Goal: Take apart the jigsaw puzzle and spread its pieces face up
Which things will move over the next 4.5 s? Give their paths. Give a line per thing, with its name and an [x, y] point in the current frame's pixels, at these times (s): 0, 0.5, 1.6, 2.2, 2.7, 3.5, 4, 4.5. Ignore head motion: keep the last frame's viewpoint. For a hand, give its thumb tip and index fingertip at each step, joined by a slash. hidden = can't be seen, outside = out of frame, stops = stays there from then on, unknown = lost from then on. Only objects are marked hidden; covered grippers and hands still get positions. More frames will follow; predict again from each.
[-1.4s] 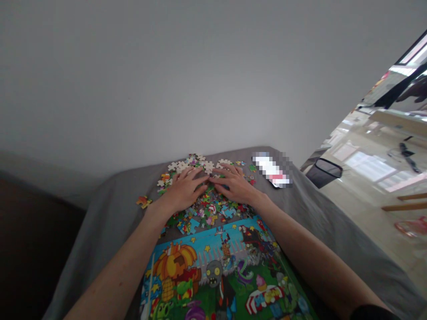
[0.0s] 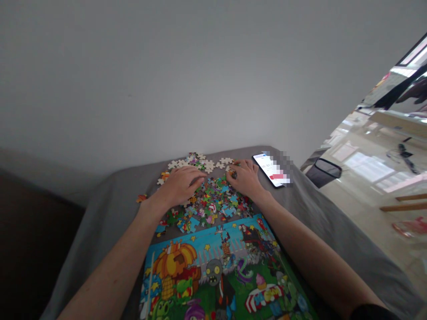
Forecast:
left hand: [203, 179]/[206, 177] [203, 180]/[206, 179] [204, 183]/[208, 182] [204, 183]/[209, 183] [204, 184]/[209, 184] [204, 183]/[209, 183] [219, 194]/[221, 191] [218, 188]/[217, 180]
right hand: [228, 173]/[228, 170] [239, 168]/[233, 165] [235, 169]/[227, 159] [224, 176]/[218, 172] [218, 186]/[223, 181] [222, 174]/[219, 176] [219, 181]/[213, 175] [219, 181]/[214, 173]

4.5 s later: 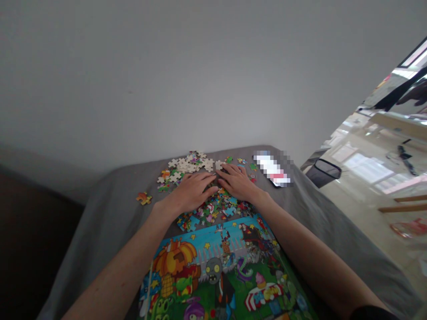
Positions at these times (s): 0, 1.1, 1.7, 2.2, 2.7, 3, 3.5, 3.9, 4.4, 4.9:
left hand: [218, 187]/[218, 179] [218, 186]/[217, 183] [212, 182]/[212, 179] [205, 179]/[207, 175] [206, 180]/[208, 176] [204, 177]/[205, 168] [212, 163]/[212, 164] unknown
right hand: [219, 179]/[214, 172] [225, 170]/[220, 168] [222, 177]/[219, 170] [223, 175]/[221, 166] [227, 169]/[222, 162] [234, 165]/[230, 166] [228, 167]/[225, 169] [229, 166]/[225, 168] [228, 166]/[224, 168] [223, 171]/[221, 168]

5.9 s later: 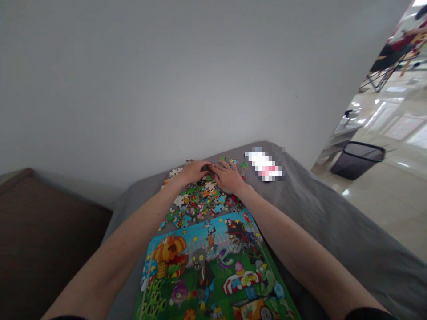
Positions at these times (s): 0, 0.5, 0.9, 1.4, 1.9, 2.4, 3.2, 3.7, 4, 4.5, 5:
left hand: [208, 170]/[212, 166] [203, 174]/[203, 174] [204, 176]/[199, 176] [200, 166]/[196, 170] [206, 178]/[207, 172] [203, 175]/[206, 175] [207, 174]/[208, 171] [210, 179]/[208, 174] [213, 171]/[210, 168] [210, 168]/[203, 164] [183, 172]/[186, 171]
right hand: [215, 174]/[209, 168] [216, 173]/[214, 172] [216, 172]/[212, 171] [206, 188]/[209, 182] [218, 170]/[215, 167] [217, 171]/[215, 169] [218, 169]/[216, 172] stops

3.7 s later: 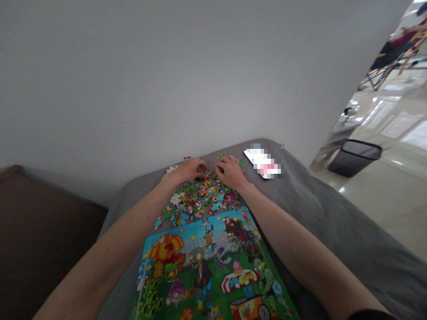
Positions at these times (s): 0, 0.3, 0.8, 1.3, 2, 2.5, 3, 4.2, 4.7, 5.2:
pile of colorful jigsaw pieces: [197, 192] [197, 192] [197, 192] [195, 194] [192, 195] [196, 194] [194, 191] [191, 195] stops
left hand: [208, 177]/[206, 172] [211, 168]/[208, 166] [208, 166]/[201, 161] [180, 170]/[183, 169] [164, 199]/[167, 200] [174, 182]/[176, 177] [170, 170]/[174, 168] [182, 182]/[186, 179] [170, 192]/[177, 186] [170, 199]/[174, 191]
right hand: [216, 167]/[214, 170] [216, 167]/[214, 170] [216, 167]/[214, 170] [214, 165]/[214, 168] [194, 181]/[198, 175] [192, 185]/[193, 183] [186, 177]/[190, 172] [189, 209]/[187, 204] [204, 213]/[202, 202] [200, 193]/[196, 190]

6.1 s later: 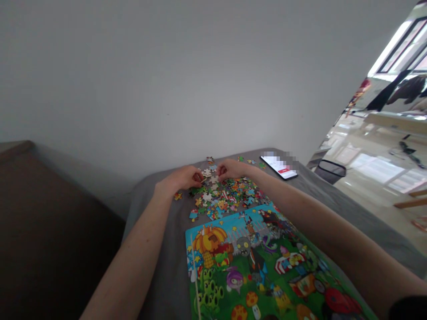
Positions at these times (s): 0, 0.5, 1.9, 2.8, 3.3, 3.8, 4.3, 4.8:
left hand: [199, 186]/[203, 184] [202, 186]/[208, 186] [186, 185]/[182, 186] [194, 169]/[196, 166] [199, 174]/[202, 173] [202, 177]/[201, 176] [192, 172]/[192, 173] [199, 177]/[193, 179]
right hand: [220, 180]/[218, 179] [222, 192]/[213, 187] [216, 190]/[212, 184] [217, 178]/[214, 182] [207, 172]/[203, 174] [225, 184]/[226, 183] [267, 175]/[261, 176] [273, 177]/[266, 177]

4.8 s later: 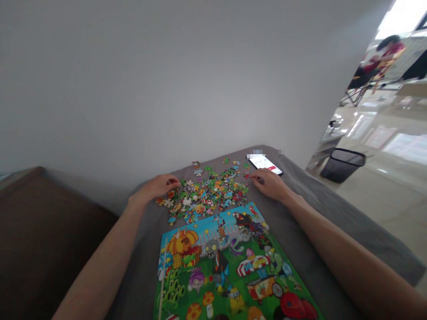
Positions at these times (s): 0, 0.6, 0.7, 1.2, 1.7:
left hand: [179, 185]/[178, 186] [172, 205]/[171, 201] [182, 200]/[180, 195] [195, 183]/[189, 183] [199, 175]/[193, 176]

